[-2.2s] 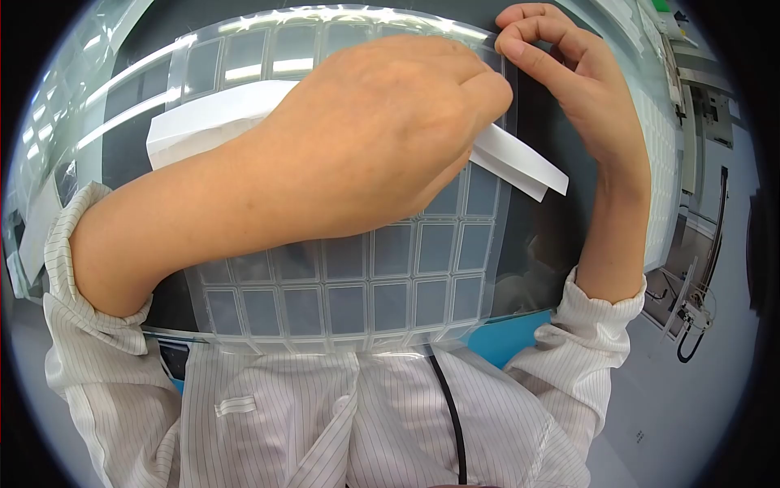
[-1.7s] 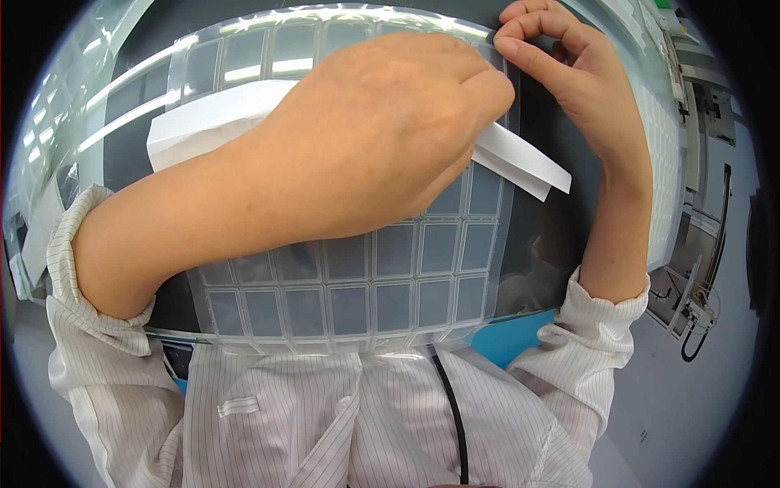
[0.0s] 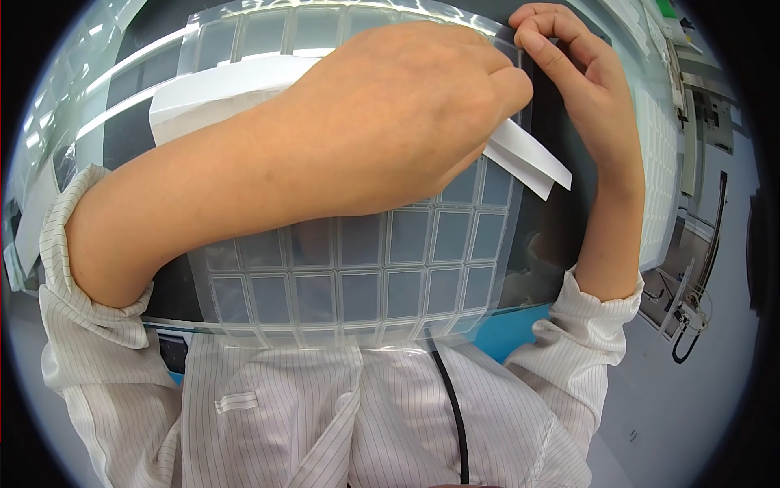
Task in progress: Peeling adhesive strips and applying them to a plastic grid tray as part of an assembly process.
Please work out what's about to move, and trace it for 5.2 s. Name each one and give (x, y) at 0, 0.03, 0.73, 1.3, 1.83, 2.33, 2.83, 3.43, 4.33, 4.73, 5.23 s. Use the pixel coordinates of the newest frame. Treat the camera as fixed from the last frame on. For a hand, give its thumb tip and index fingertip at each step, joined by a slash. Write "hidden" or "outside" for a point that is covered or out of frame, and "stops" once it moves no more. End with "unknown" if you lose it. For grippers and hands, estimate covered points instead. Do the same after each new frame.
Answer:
clear plastic grid tray: (356, 165) (356, 165) (380, 176) (355, 175) (348, 159) stops
creased white adhesive backing strip: (500, 142) (500, 141) (494, 89) (332, 119) (261, 131) (272, 119) (277, 118) (251, 123) (251, 117) (248, 127) (279, 154)
left hand: (455, 137)/(474, 101) (459, 136)/(475, 101) (483, 67)/(469, 50) (294, 109)/(284, 104) (235, 111)/(239, 102) (243, 105)/(243, 93) (247, 99)/(247, 89) (232, 106)/(242, 74) (211, 128)/(193, 125) (211, 131)/(192, 135) (247, 145)/(250, 128)
right hand: (517, 36)/(522, 50) (515, 33)/(520, 47) (524, 77)/(519, 49) (389, 98)/(395, 87) outside outside/(337, 0) (326, 3)/(343, 0) outside (289, 80)/(286, 65) (294, 90)/(291, 76) (324, 22)/(334, 30)

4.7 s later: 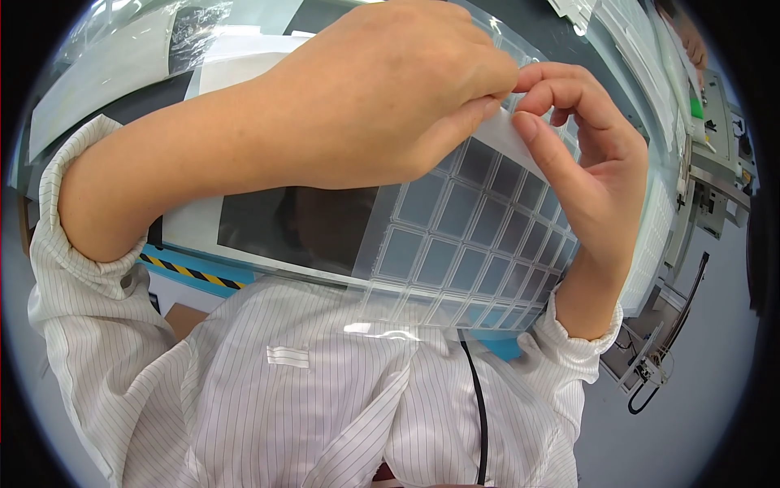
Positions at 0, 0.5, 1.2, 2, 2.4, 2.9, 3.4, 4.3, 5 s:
creased white adhesive backing strip: (494, 127) (500, 159) (509, 156) (493, 155) (495, 156) (490, 116) (458, 115) (487, 223) (493, 226)
left hand: (475, 111)/(461, 102) (467, 134)/(479, 125) (486, 130)/(502, 127) (462, 141)/(473, 125) (486, 124)/(499, 112) (469, 106)/(452, 89) (437, 98)/(412, 98) (393, 193)/(419, 181) (400, 196)/(425, 181)
right hand: (526, 121)/(527, 110) (543, 80)/(536, 85) (518, 75)/(522, 78) (512, 75)/(514, 86) (506, 76)/(518, 73) (511, 120)/(512, 104) (524, 122)/(525, 115) (466, 114)/(476, 117) (470, 119)/(482, 116)

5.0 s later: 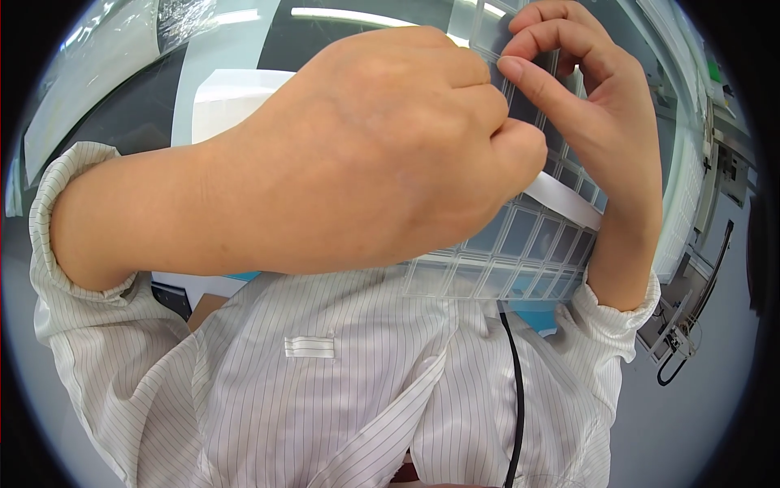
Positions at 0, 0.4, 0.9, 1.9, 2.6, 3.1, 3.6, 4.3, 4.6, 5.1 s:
creased white adhesive backing strip: (541, 188) (539, 188) (544, 188) (515, 93) (516, 104) (525, 100) (528, 99) (526, 77) (508, 37) (507, 41)
left hand: (431, 157)/(459, 138) (427, 156)/(459, 138) (439, 157)/(460, 137) (456, 67)/(472, 56) (455, 74)/(478, 66) (480, 80)/(479, 63) (486, 71)/(491, 58) (499, 46)/(506, 35) (470, 18)/(459, 6) (470, 17)/(466, 4)
right hand: (502, 66)/(515, 63) (501, 64)/(512, 59) (507, 59)/(523, 58) (580, 76)/(579, 64) (577, 39)/(570, 40) (585, 42)/(574, 32) (526, 9)/(529, 14) outside (535, 45)/(536, 36) (565, 40)/(563, 37)

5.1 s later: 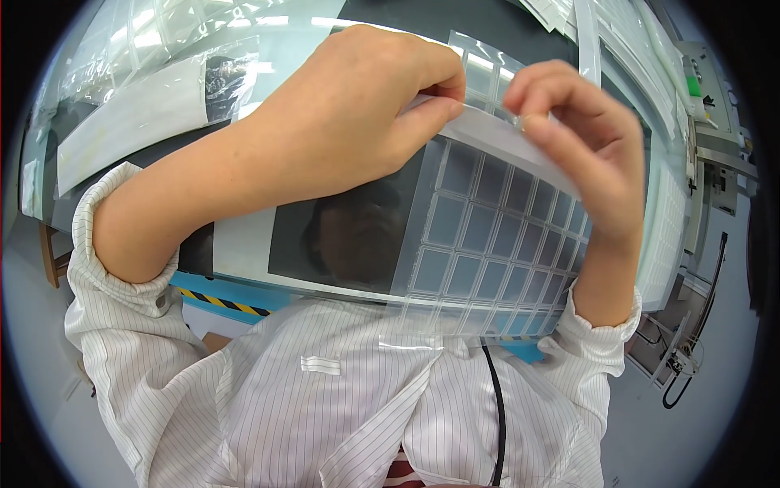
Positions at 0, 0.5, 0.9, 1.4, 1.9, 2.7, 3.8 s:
creased white adhesive backing strip: (473, 126) (487, 138) (490, 140) (487, 139) (492, 141) (493, 144) (512, 150)
long flat white strip: (590, 46) (590, 46) hidden hidden hidden (594, 50) (665, 60)
left hand: (442, 108)/(439, 95) (456, 116)/(467, 109) (473, 126)/(467, 113) (467, 128)/(480, 94) (460, 130)/(463, 109) (454, 117)/(463, 112) (444, 98)/(455, 96)
right hand: (522, 116)/(521, 114) (503, 59)/(508, 64) (501, 61)/(507, 66) (493, 61)/(506, 67) (503, 58)/(507, 67) (557, 67)/(589, 58) (669, 117)/(679, 112)

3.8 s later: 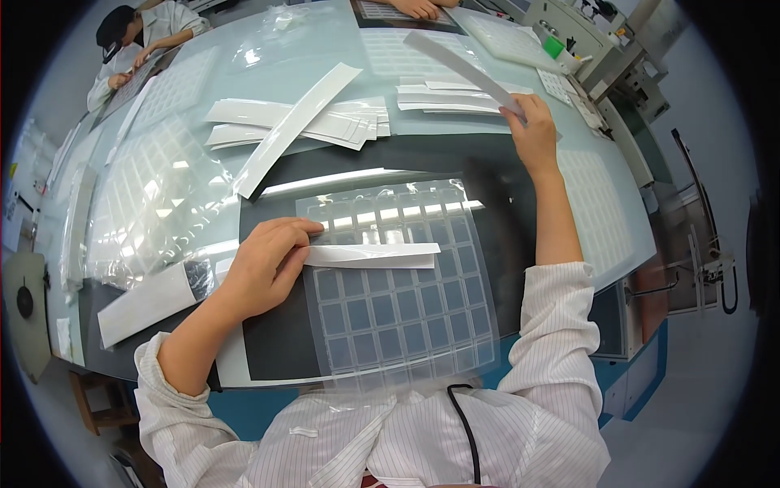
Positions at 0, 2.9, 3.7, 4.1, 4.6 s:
creased white adhesive backing strip: (360, 256) (371, 225) (361, 262) (356, 273) (363, 310)
left hand: (302, 252)/(305, 248) (326, 233)/(321, 226) (330, 265)/(330, 254) (330, 277)/(330, 270) (333, 307)/(336, 304)
right hand: (510, 111)/(513, 98) (692, 339)/(710, 294) (386, 257)/(385, 245) (384, 260)/(382, 250) (388, 247)/(391, 244)

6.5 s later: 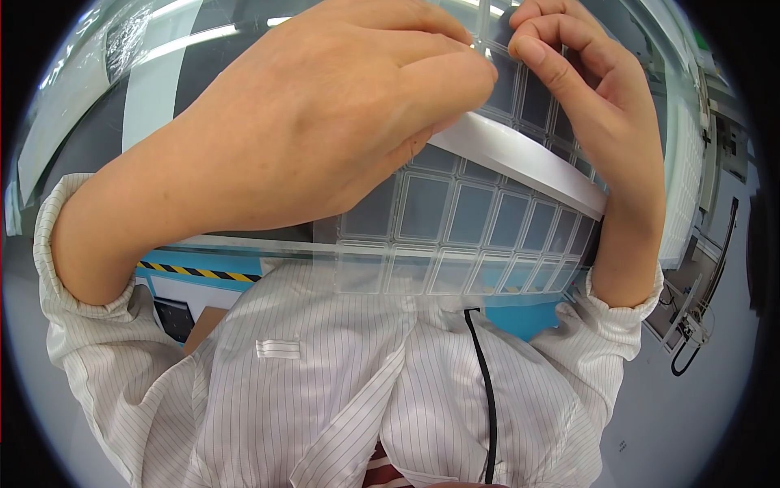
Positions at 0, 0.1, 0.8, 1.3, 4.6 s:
creased white adhesive backing strip: (473, 137) (474, 135) (494, 98) (523, 145) (491, 153)
left hand: (384, 103)/(393, 90) (378, 103)/(386, 90) (443, 86)/(450, 71) (431, 121)/(455, 109) (421, 122)/(448, 112)
right hand: (513, 46)/(518, 57) (512, 44)/(516, 56) (546, 91)/(539, 84) (524, 37)/(527, 43) (486, 25)/(513, 25)

